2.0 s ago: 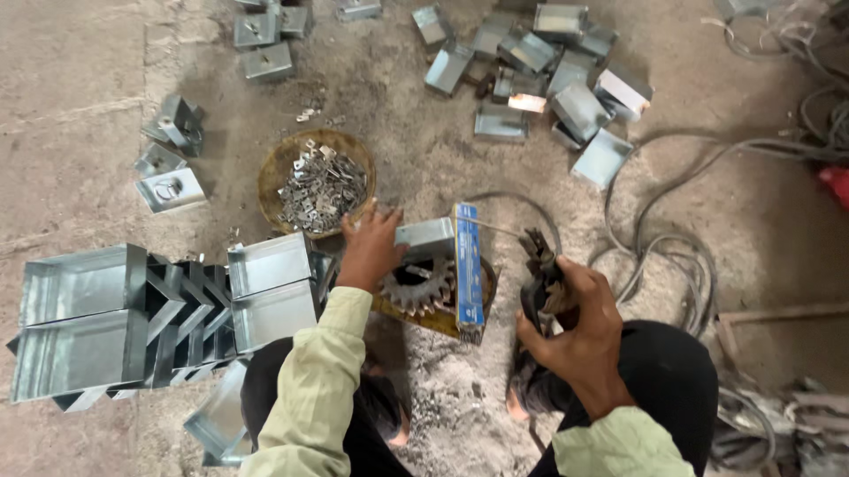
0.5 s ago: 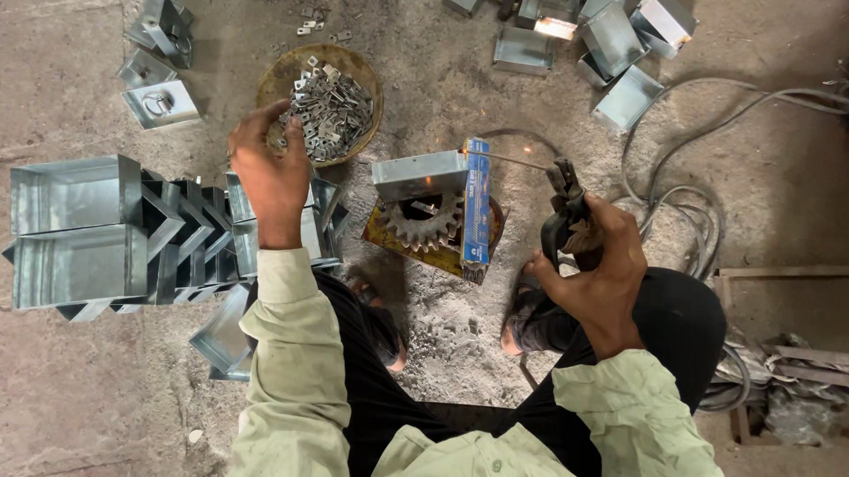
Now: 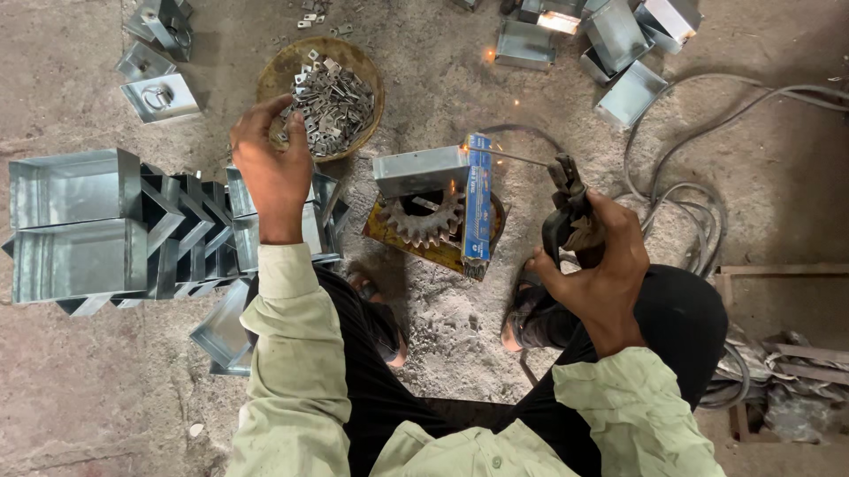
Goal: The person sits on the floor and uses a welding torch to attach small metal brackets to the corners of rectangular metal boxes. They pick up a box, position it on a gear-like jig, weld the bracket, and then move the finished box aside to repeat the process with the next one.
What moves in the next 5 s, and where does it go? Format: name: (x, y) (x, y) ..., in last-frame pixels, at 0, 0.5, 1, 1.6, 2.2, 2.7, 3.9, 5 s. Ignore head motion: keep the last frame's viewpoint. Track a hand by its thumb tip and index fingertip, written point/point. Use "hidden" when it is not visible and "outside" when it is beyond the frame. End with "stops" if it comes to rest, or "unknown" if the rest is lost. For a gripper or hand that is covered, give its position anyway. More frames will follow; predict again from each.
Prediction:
black welding electrode holder with rod: (569, 212) (573, 212) (593, 208) (578, 217) (565, 225) (560, 227) (558, 220) (580, 217)
rectangular galvanized metal box: (421, 172) (427, 172) (433, 172) (407, 152) (406, 161) stops
left hand: (298, 119)/(288, 100) (295, 118)/(286, 98) (432, 167)/(416, 122) (392, 142)/(390, 141) (393, 160)/(394, 164) stops
right hand: (536, 246)/(589, 193) (541, 245)/(593, 192) (555, 239)/(620, 193) (547, 245)/(602, 197) (538, 257)/(584, 200) (535, 259)/(581, 202) (533, 253)/(577, 200) (549, 253)/(602, 204)

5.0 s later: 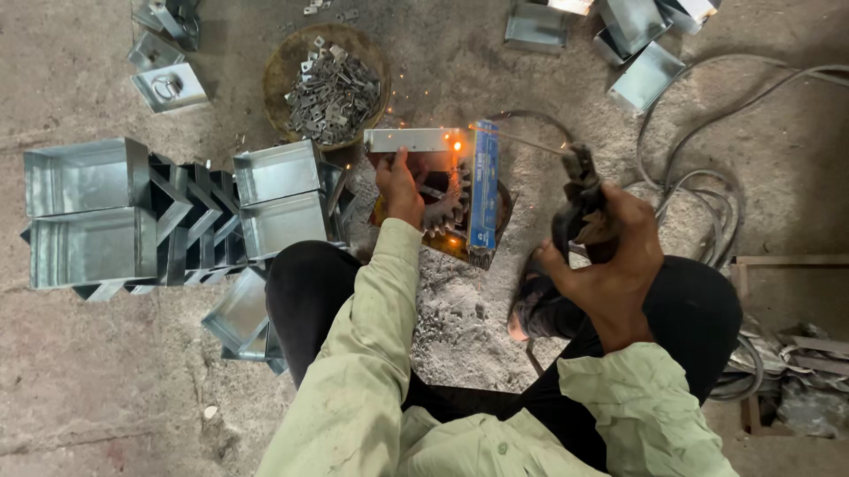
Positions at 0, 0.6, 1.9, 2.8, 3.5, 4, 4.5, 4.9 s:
black welding electrode holder with rod: (582, 201) (650, 203) (578, 203) (576, 196) (565, 199) stops
rectangular galvanized metal box: (413, 148) outside outside outside outside outside hidden hidden
rectangular galvanized metal box: (236, 313) (236, 313) (223, 305) (436, 146) (413, 140) stops
left hand: (402, 151)/(400, 149) (459, 56)/(459, 31) (233, 306)/(194, 321) (431, 164)/(435, 128) (401, 112)/(399, 72) (351, 64)/(340, 41) stops
right hand: (550, 239)/(605, 188) (601, 232)/(679, 192) (543, 228)/(604, 175) (537, 217)/(594, 167) (533, 225)/(568, 180) (532, 219)/(573, 165) (531, 220)/(572, 167) (533, 222)/(578, 171)

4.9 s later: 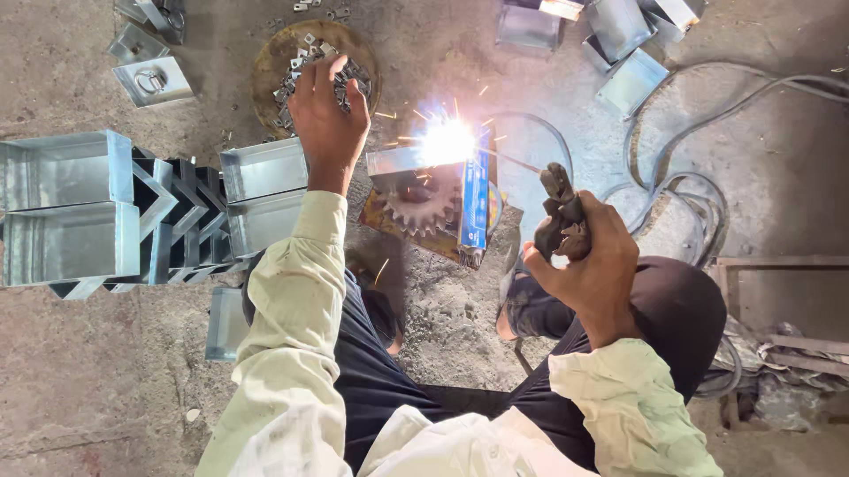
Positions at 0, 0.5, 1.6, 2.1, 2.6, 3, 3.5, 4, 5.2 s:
black welding electrode holder with rod: (562, 216) (592, 213) (549, 229) (536, 227) (534, 222) (537, 223) (536, 221) (541, 220) (562, 216)
rectangular galvanized metal box: (413, 167) (413, 167) (394, 146) stops
left hand: (350, 85)/(340, 58) (340, 83)/(326, 55) (391, 144)/(395, 145) stops
right hand: (532, 242)/(576, 194) (548, 236)/(601, 188) (522, 249)/(566, 196) (509, 245)/(547, 193) (509, 245)/(547, 196) (512, 242)/(549, 193) (509, 242)/(546, 191) (513, 240)/(552, 192) (530, 234)/(575, 195)

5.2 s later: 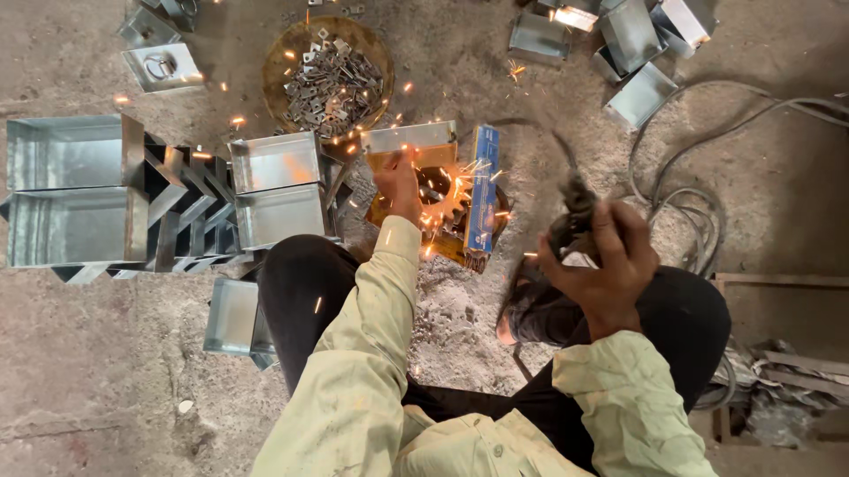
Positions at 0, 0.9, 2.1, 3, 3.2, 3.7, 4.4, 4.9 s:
black welding electrode holder with rod: (576, 223) (544, 225) (549, 223) (572, 213) (579, 214) (597, 216) (596, 215) (575, 222)
rectangular galvanized metal box: (409, 146) (414, 149) (414, 149) (414, 149) (416, 151) (432, 151) (437, 179) (436, 171)
left hand: (407, 149)/(409, 150) (364, 161)/(358, 130) (368, 156)/(365, 142) (369, 154)/(364, 139) (396, 154)/(388, 136) (421, 135)/(419, 137) (419, 182)/(431, 177) (418, 163)/(433, 147)
right hand: (542, 238)/(591, 203) (518, 247)/(562, 205) (520, 243)/(562, 205) (533, 241)/(584, 210) (541, 235)/(598, 203) (557, 236)/(620, 204) (552, 233)/(619, 202) (542, 242)/(596, 205)

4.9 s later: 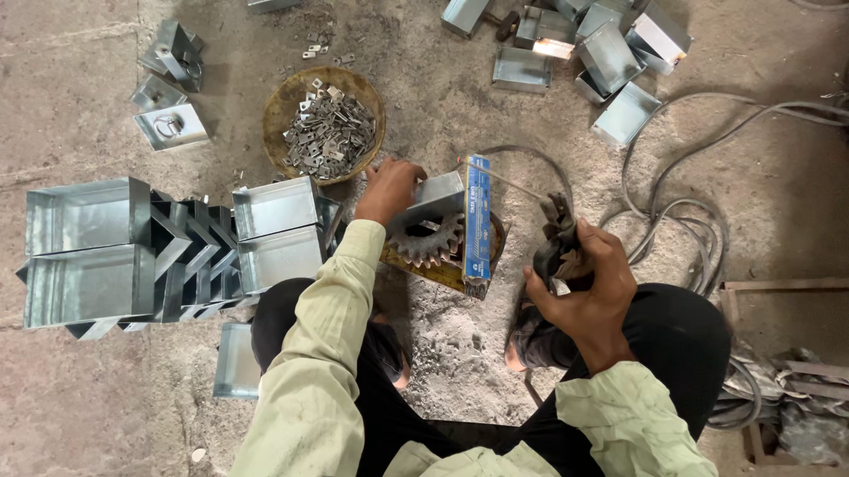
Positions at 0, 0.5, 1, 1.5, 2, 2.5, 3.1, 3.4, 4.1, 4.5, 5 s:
black welding electrode holder with rod: (560, 245) (551, 243) (553, 241) (553, 242) (553, 239) (568, 233) (559, 237) (549, 245) (543, 248) stops
rectangular galvanized metal box: (427, 200) (419, 201) (419, 201) (419, 201) (419, 201) (426, 198) (402, 171) (404, 180) stops
left hand: (409, 194)/(423, 178) (390, 145)/(391, 129) (373, 141)/(375, 129) (375, 142)/(376, 131) (377, 142)/(377, 128) (427, 199)/(409, 149) (400, 171)/(391, 165) (399, 178)/(401, 183) stops
right hand: (531, 266)/(578, 227) (525, 262)/(567, 223) (525, 262)/(571, 227) (526, 264)/(567, 222) (525, 262)/(567, 220) (536, 254)/(588, 222) (530, 257)/(578, 219) (521, 264)/(564, 226) (520, 273)/(558, 230) stops

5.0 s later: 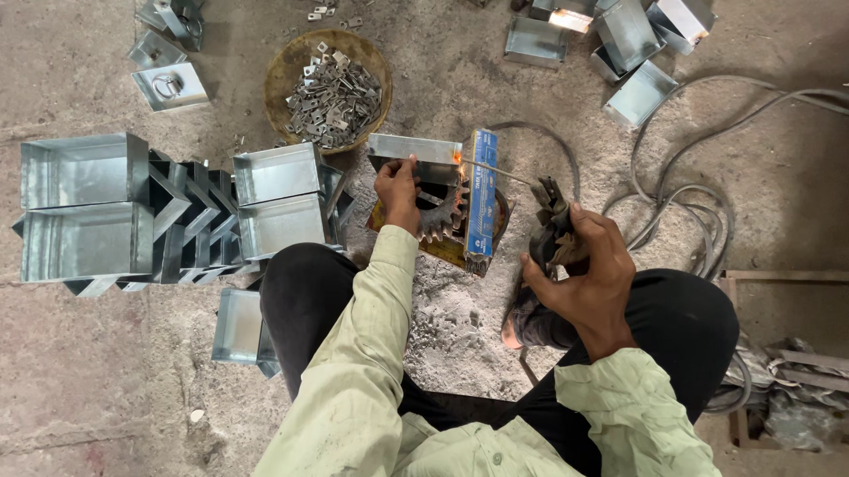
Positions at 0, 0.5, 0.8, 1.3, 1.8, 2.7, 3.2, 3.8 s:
black welding electrode holder with rod: (554, 231) (554, 231) (559, 230) (583, 222) (561, 230) (611, 218) (536, 254) (718, 225)
rectangular galvanized metal box: (415, 158) (416, 159) (417, 159) (419, 160) (416, 161) (421, 163) (422, 165) outside
left hand: (413, 157)/(409, 164) (413, 157)/(409, 164) (429, 161)/(425, 165) (414, 161)/(411, 164) (412, 160)/(410, 166) (416, 162)/(414, 166) (415, 166)/(412, 169) (473, 52)/(468, 40)
right hand: (527, 253)/(571, 210) (528, 253)/(571, 213) (530, 255)/(574, 211) (546, 252)/(596, 211) (532, 253)/(578, 213) (581, 224)/(635, 199) (536, 278)/(549, 237) (674, 229)/(757, 214)

